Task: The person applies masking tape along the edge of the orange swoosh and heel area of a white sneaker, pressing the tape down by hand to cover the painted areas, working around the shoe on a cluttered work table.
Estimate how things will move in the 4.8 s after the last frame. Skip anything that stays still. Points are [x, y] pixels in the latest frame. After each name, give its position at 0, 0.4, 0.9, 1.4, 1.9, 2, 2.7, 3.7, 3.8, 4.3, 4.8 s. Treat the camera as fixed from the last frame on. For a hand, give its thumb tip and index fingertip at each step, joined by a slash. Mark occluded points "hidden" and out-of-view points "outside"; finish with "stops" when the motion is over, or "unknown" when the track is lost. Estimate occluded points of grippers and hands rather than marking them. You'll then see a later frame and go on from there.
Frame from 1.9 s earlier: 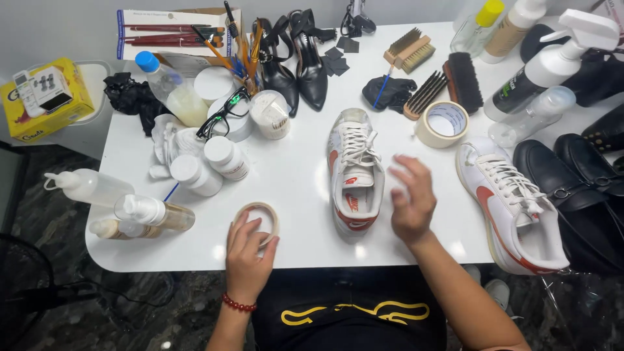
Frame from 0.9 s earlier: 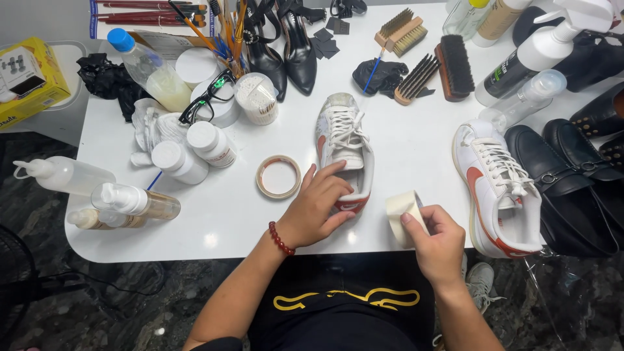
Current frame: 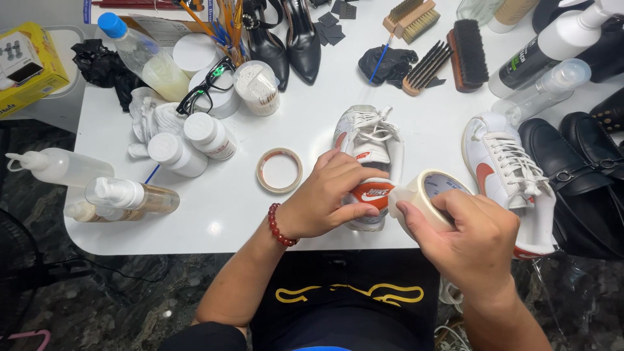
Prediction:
white sneaker with orange swoosh: [369, 164] [373, 161] [368, 151] [367, 145] stops
wide cream masking tape roll: [432, 202] [441, 207] [427, 212] [407, 226] [394, 234] [394, 235] [388, 248] [380, 279] [378, 264] [372, 268] [382, 268]
left hand: [377, 215]/[384, 176] [387, 221]/[387, 172] [373, 210]/[369, 179] [374, 231]/[367, 204] [372, 238]/[370, 233] [370, 235]/[368, 232] [357, 228]/[357, 229] [367, 261]/[367, 255] [363, 255]/[362, 251] [366, 254]/[364, 248] [358, 240]/[358, 227]
right hand: [404, 206]/[434, 209] [410, 211]/[440, 215] [419, 208]/[436, 214] [397, 227]/[411, 231] [385, 238]/[402, 243] [385, 240]/[403, 243] [389, 244]/[394, 224] [389, 260]/[363, 249] [387, 253]/[365, 232] [371, 274]/[366, 241] [367, 250]/[364, 255]

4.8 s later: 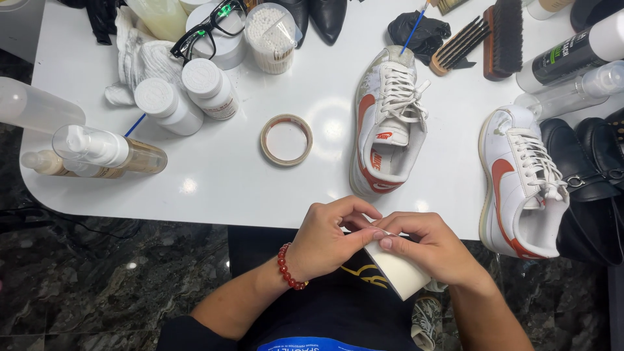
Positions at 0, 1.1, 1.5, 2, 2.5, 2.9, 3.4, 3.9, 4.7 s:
white sneaker with orange swoosh: [389, 121] [390, 124] [389, 144] [389, 147] [385, 150] [381, 154] [383, 155] [382, 154] [384, 148]
wide cream masking tape roll: [400, 265] [436, 265] [446, 265] [413, 273] [407, 268] [398, 270] [394, 273] [391, 272] [392, 259]
left hand: [378, 231]/[378, 216] [382, 177]/[377, 179] [400, 199]/[399, 197] [375, 206]/[380, 200] [389, 226]/[383, 221] [384, 225]/[379, 218] [375, 219]/[374, 213] [376, 219]/[373, 211] [379, 206]/[351, 153]
right hand: [383, 242]/[376, 244] [431, 228]/[416, 232] [444, 231]/[428, 227] [414, 235]/[407, 244] [403, 237]/[399, 236] [400, 237]/[395, 235] [405, 235]/[395, 234] [401, 235]/[393, 232] [396, 232]/[391, 227]

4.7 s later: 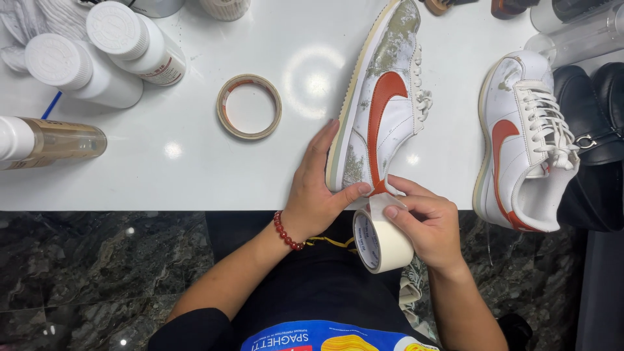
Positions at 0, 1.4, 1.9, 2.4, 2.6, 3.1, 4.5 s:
white sneaker with orange swoosh: [378, 103] [423, 146] [427, 144] [433, 149] [432, 148] [436, 148] [433, 143]
wide cream masking tape roll: [383, 240] [426, 283] [424, 288] [423, 292] [422, 291] stops
left hand: [370, 188]/[335, 122] [403, 205]/[373, 167] [404, 238]/[393, 236] [403, 237]/[395, 243] [405, 238]/[397, 245] [408, 239]/[398, 246] [404, 233]/[394, 241]
right hand: [389, 210]/[383, 203] [419, 240]/[410, 235] [430, 234]/[416, 230] [431, 237]/[416, 230] [430, 233]/[416, 234] [436, 231]/[419, 231] [438, 231]/[424, 225]

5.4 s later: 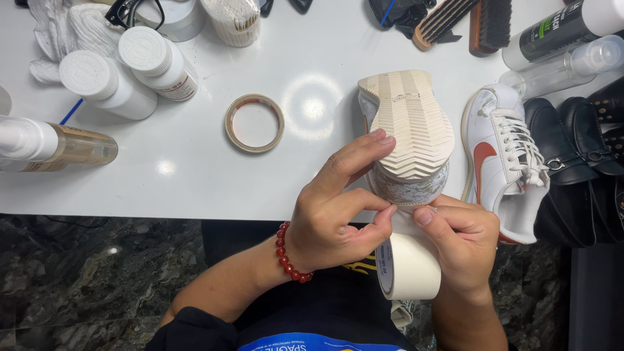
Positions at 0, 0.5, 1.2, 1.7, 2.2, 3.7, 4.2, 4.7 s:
white sneaker with orange swoosh: [407, 137] [402, 137] [404, 136] [406, 136] [404, 136] [420, 131] [424, 145] [429, 147]
wide cream masking tape roll: [408, 265] [405, 266] [405, 262] [408, 263] [408, 261] [422, 257] [426, 259] [439, 261]
left hand: [391, 206]/[384, 208] [387, 212]/[380, 211] [391, 209]/[381, 210] [393, 205]/[384, 204] [392, 205]/[370, 204] [397, 202]/[428, 146] [418, 196]/[450, 123] [424, 194]/[457, 121]
right hand: [420, 212]/[408, 212] [420, 216]/[407, 218] [419, 211]/[409, 214] [422, 212]/[412, 218] [419, 212]/[411, 218] [404, 211]/[397, 210] [425, 203]/[419, 210] [429, 207]/[428, 218]

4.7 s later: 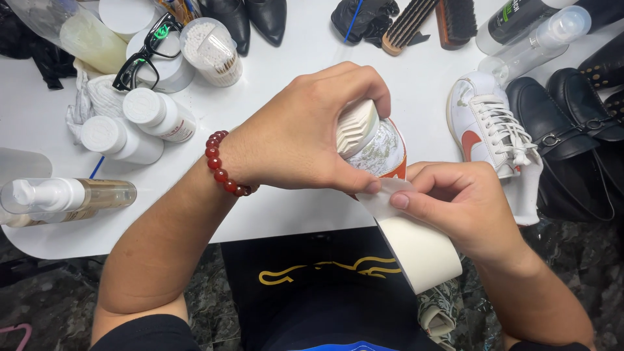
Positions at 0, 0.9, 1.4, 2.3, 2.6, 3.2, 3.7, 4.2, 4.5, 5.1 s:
white sneaker with orange swoosh: [373, 144] [327, 155] [332, 163] [329, 163] [329, 163] [327, 160] [325, 159] [328, 158] [329, 158] [332, 166]
wide cream masking tape roll: [418, 250] [387, 252] [382, 251] [369, 253] [367, 251] [357, 252] [350, 252] [351, 252] [355, 244] [423, 184]
left hand: [370, 187]/[379, 116] [319, 210]/[321, 134] [303, 234]/[307, 187] [311, 240]/[305, 229] [315, 239]/[303, 228] [307, 231]/[293, 227] [304, 221]/[300, 224] [301, 216]/[301, 221] [297, 200]/[295, 205] [296, 204]/[303, 195]
right hand: [397, 199]/[401, 210] [370, 216]/[358, 205] [340, 219]/[339, 220] [319, 235]/[323, 228] [320, 230]/[316, 226] [312, 232]/[320, 229] [319, 223]/[315, 219] [320, 220]/[320, 223] [330, 209]/[330, 212] [440, 150]/[439, 146]

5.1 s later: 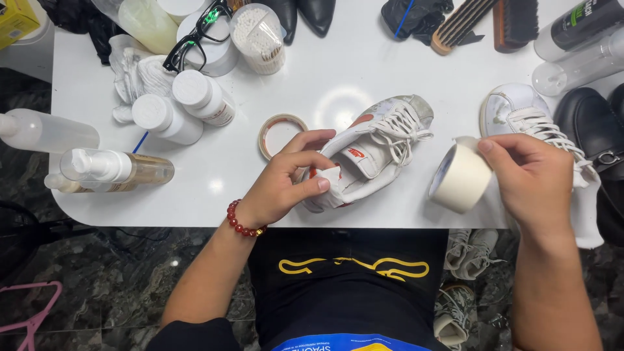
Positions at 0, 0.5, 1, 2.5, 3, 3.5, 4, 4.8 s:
white sneaker with orange swoosh: [367, 152] [360, 147] [355, 143] [363, 166] [372, 167] [371, 162] [370, 165] [361, 169]
wide cream masking tape roll: [459, 178] [446, 152] [448, 148] stops
left hand: [326, 187]/[334, 179] [318, 179]/[324, 171] [336, 193]/[328, 171] [374, 213]/[354, 174] [379, 215]/[357, 173] [370, 204]/[357, 171] [364, 194]/[366, 171] [375, 232]/[351, 202]
right hand: [483, 144]/[481, 140] [474, 133]/[484, 128] [475, 135]/[490, 126] [398, 192]/[392, 173] [394, 207]/[408, 184] [389, 208]/[413, 135] [409, 190]/[411, 141] [388, 225]/[393, 190]

